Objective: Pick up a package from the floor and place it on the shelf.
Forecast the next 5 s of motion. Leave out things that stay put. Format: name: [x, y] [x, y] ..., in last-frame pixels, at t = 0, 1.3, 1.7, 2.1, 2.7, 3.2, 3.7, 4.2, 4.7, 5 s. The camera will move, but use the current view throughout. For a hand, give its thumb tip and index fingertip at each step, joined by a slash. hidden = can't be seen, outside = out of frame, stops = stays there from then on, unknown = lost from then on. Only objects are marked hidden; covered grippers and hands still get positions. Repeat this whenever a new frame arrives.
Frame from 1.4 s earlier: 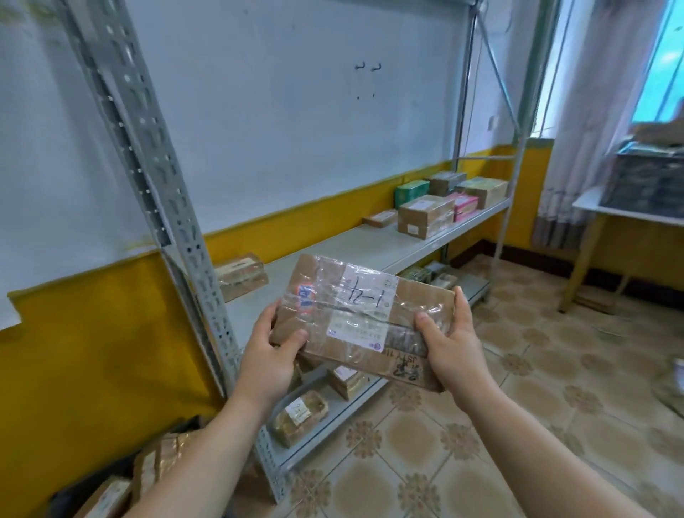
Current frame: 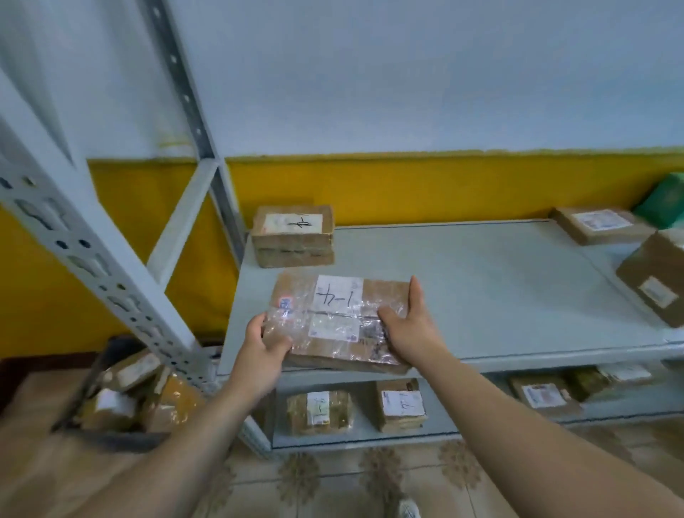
clear-taped brown box: [338, 320] [312, 307] [315, 293] stops
large green-printed box with orange tape: [171, 401] [171, 401] [171, 401] [171, 401] [171, 401] [171, 401] [171, 401] [166, 387] [173, 389] [175, 388]
left hand: [291, 332]/[272, 309] [273, 311]/[257, 280] [199, 378]/[180, 325] outside outside outside [32, 381]/[50, 363] [135, 384]/[138, 372] [158, 384]/[160, 376] [158, 382]/[158, 377]
right hand: [382, 303]/[413, 273] [325, 268]/[338, 243] [224, 311]/[235, 272] outside/[48, 449] outside [50, 366]/[87, 344] [103, 355]/[130, 346] [165, 363]/[186, 351] [181, 368]/[191, 354] [177, 362]/[208, 346]

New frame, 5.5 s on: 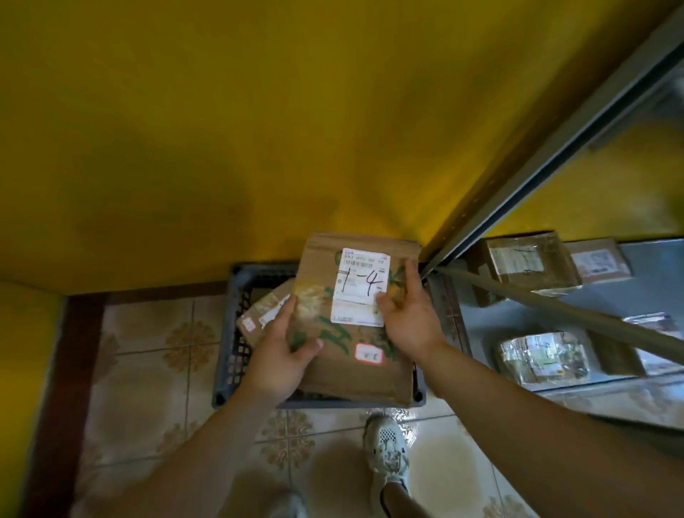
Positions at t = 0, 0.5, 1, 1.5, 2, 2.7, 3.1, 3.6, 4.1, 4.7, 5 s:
large green-printed box with orange tape: [355, 318] [347, 350] hidden hidden hidden hidden hidden outside outside outside outside
left hand: [318, 335]/[293, 291] outside unknown
right hand: [380, 292]/[410, 254] [531, 380]/outside unknown

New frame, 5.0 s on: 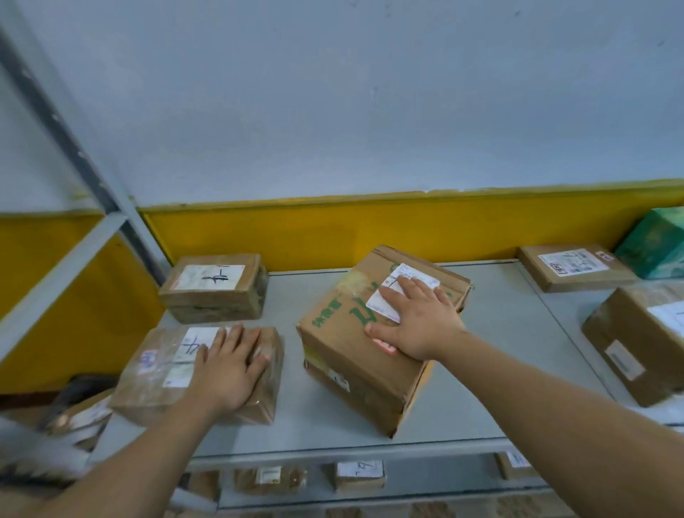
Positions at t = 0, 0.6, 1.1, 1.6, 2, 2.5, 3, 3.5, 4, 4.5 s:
large green-printed box with orange tape: [382, 336] [377, 302] [363, 284] [350, 270] [352, 263] stops
small brown box with white label: [214, 287] [214, 287] [214, 287] [214, 287] [210, 269] stops
left hand: [265, 348]/[256, 323] [260, 345]/[243, 317] [261, 345]/[244, 316] [261, 344]/[244, 317] [246, 289]/[230, 263] [251, 279]/[237, 257] [247, 298]/[233, 276] [251, 341]/[232, 319] [251, 327]/[231, 300] [191, 384]/[168, 327]
right hand: [365, 322]/[382, 282] [330, 311]/[345, 277] [306, 302]/[324, 263] [292, 279]/[312, 249] [299, 276]/[314, 244] [299, 270]/[316, 241] [300, 270]/[316, 241] [300, 271]/[313, 243] [300, 266]/[311, 237] [226, 314]/[231, 269]

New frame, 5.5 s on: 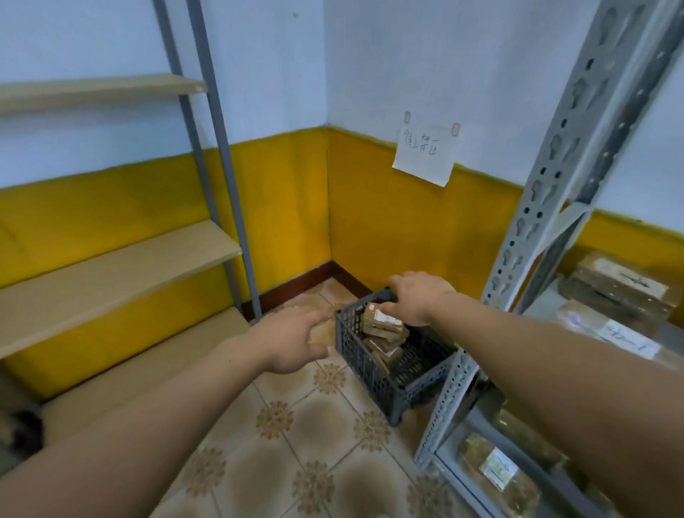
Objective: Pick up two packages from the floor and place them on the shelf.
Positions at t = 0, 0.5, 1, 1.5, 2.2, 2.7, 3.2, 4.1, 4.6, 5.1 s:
small yellow-taped parcel: [385, 323] [385, 323] [385, 323] [385, 323] [384, 319] [389, 333] [400, 335] [403, 347] stops
flat brown mailer box: [385, 350] [385, 350] [385, 350] [385, 350] [385, 350] [385, 350] [385, 350] [382, 329] [379, 332] [373, 336]
left hand: [334, 346]/[335, 306] [319, 271]/[318, 253] [330, 246]/[337, 243] [358, 270]/[361, 272] [377, 313]/[381, 304] [379, 326]/[386, 321] [388, 322]/[391, 321] [381, 329]/[391, 322] [380, 332]/[390, 319] [381, 328]/[381, 325]
right hand: [375, 304]/[387, 281] [363, 253]/[377, 251] [379, 250]/[392, 253] [401, 278]/[411, 286] [390, 326]/[402, 331] [391, 333]/[404, 339] [402, 337]/[417, 338] [406, 351]/[420, 350] stops

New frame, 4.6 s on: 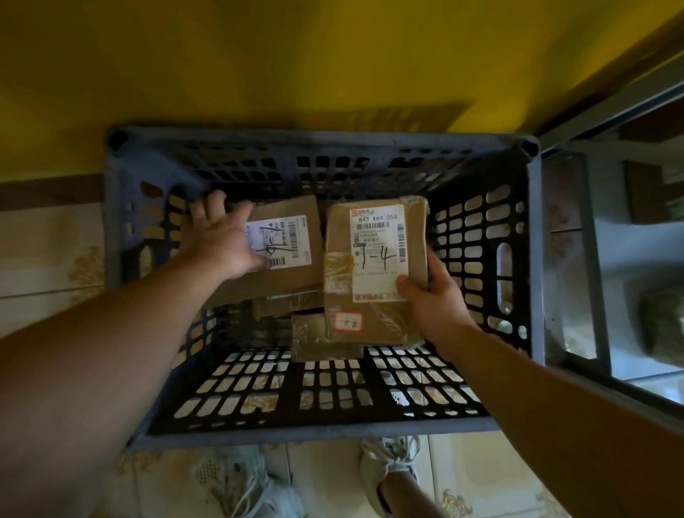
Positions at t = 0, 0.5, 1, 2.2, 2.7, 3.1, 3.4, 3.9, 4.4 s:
small yellow-taped parcel: [375, 271] [394, 274] [464, 253] hidden hidden hidden hidden hidden hidden
flat brown mailer box: [260, 251] [269, 289] [200, 301] hidden hidden hidden hidden hidden hidden
left hand: [268, 262]/[244, 198] [272, 268]/[254, 250] [65, 281]/[109, 264] unknown
right hand: [399, 279]/[411, 240] [423, 284]/[431, 240] [543, 275]/[552, 173] unknown

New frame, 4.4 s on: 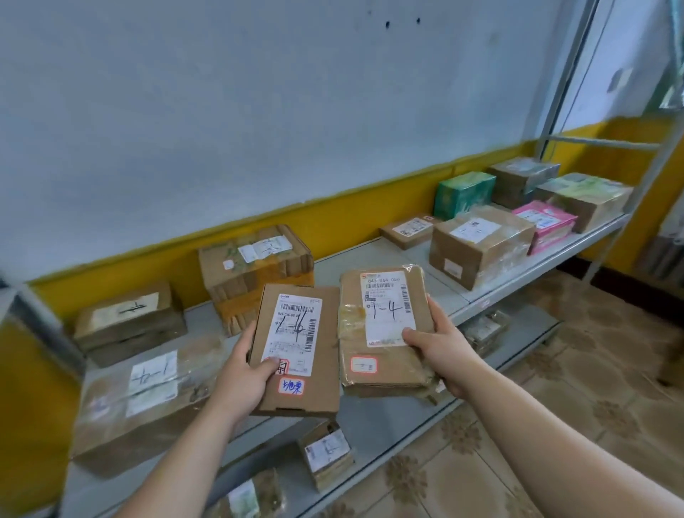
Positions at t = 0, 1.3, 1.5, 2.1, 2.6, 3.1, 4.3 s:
small yellow-taped parcel: [386, 331] [381, 304] [379, 296] [388, 277] [373, 257] [362, 244] [362, 235]
left hand: [279, 356]/[256, 316] [330, 365]/[286, 333] [318, 367]/[289, 326] [323, 379]/[306, 327] [345, 320]/[305, 319] [341, 318]/[306, 314] [341, 315]/[304, 315]
right hand: [402, 333]/[417, 291] [372, 314]/[370, 291] [363, 301]/[369, 280] [371, 287]/[368, 272] [350, 275]/[350, 262] [331, 267]/[335, 251] [337, 261]/[335, 241]

